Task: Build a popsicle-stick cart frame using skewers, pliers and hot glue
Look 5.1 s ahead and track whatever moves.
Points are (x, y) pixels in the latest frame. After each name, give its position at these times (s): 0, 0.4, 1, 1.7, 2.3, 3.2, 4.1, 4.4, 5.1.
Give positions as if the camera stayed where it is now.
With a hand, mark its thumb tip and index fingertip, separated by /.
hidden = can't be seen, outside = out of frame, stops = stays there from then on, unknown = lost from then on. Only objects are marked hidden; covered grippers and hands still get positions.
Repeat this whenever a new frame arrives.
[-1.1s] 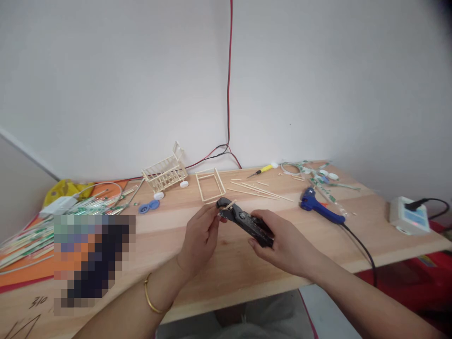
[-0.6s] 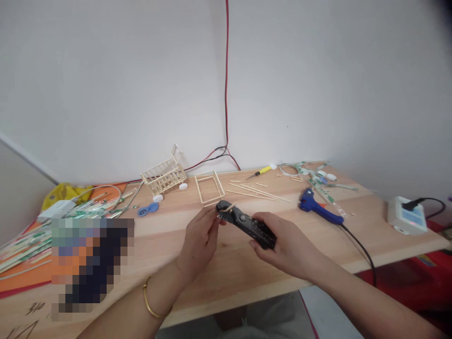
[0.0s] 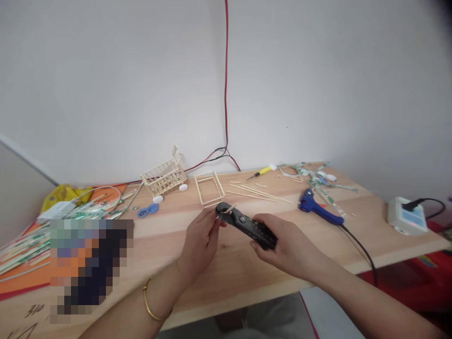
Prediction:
black cutting pliers: (245, 224) (245, 225) (249, 230) (263, 235) (270, 214) (267, 207) (267, 207) (267, 207) (269, 211)
short wooden stick: (223, 213) (223, 213) (228, 221) (238, 238) (231, 231) (222, 214) hidden hidden (232, 223)
thin wooden skewer piece: (236, 182) (236, 182) (236, 182) (236, 182) (236, 182) (235, 180) (220, 181) (220, 182) (240, 181)
left hand: (218, 221)/(227, 223) (219, 222)/(228, 224) (227, 226)/(232, 235) (245, 242)/(241, 252) (237, 230)/(232, 231) (220, 216)/(220, 222) unknown
right hand: (257, 242)/(252, 228) (256, 244)/(252, 230) (257, 246)/(266, 248) (267, 249)/(283, 255) (271, 233)/(269, 201) (243, 184)/(244, 188) (222, 184)/(223, 184) (225, 185)/(226, 187) (268, 222)/(263, 208)

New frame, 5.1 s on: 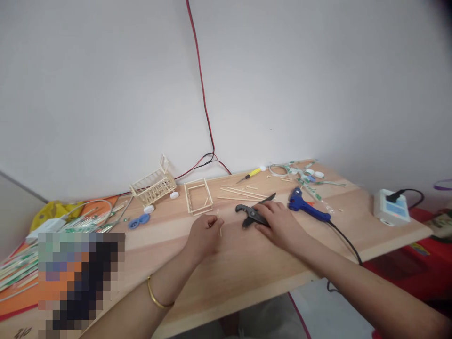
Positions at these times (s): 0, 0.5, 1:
black cutting pliers: (256, 214) (266, 206) (264, 203)
short wooden stick: (220, 229) (219, 212) hidden
left hand: (223, 220)/(219, 234) (218, 216)/(217, 224) (226, 212)/(230, 211)
right hand: (257, 224)/(252, 211) (266, 213)/(266, 205) (261, 213)/(256, 210)

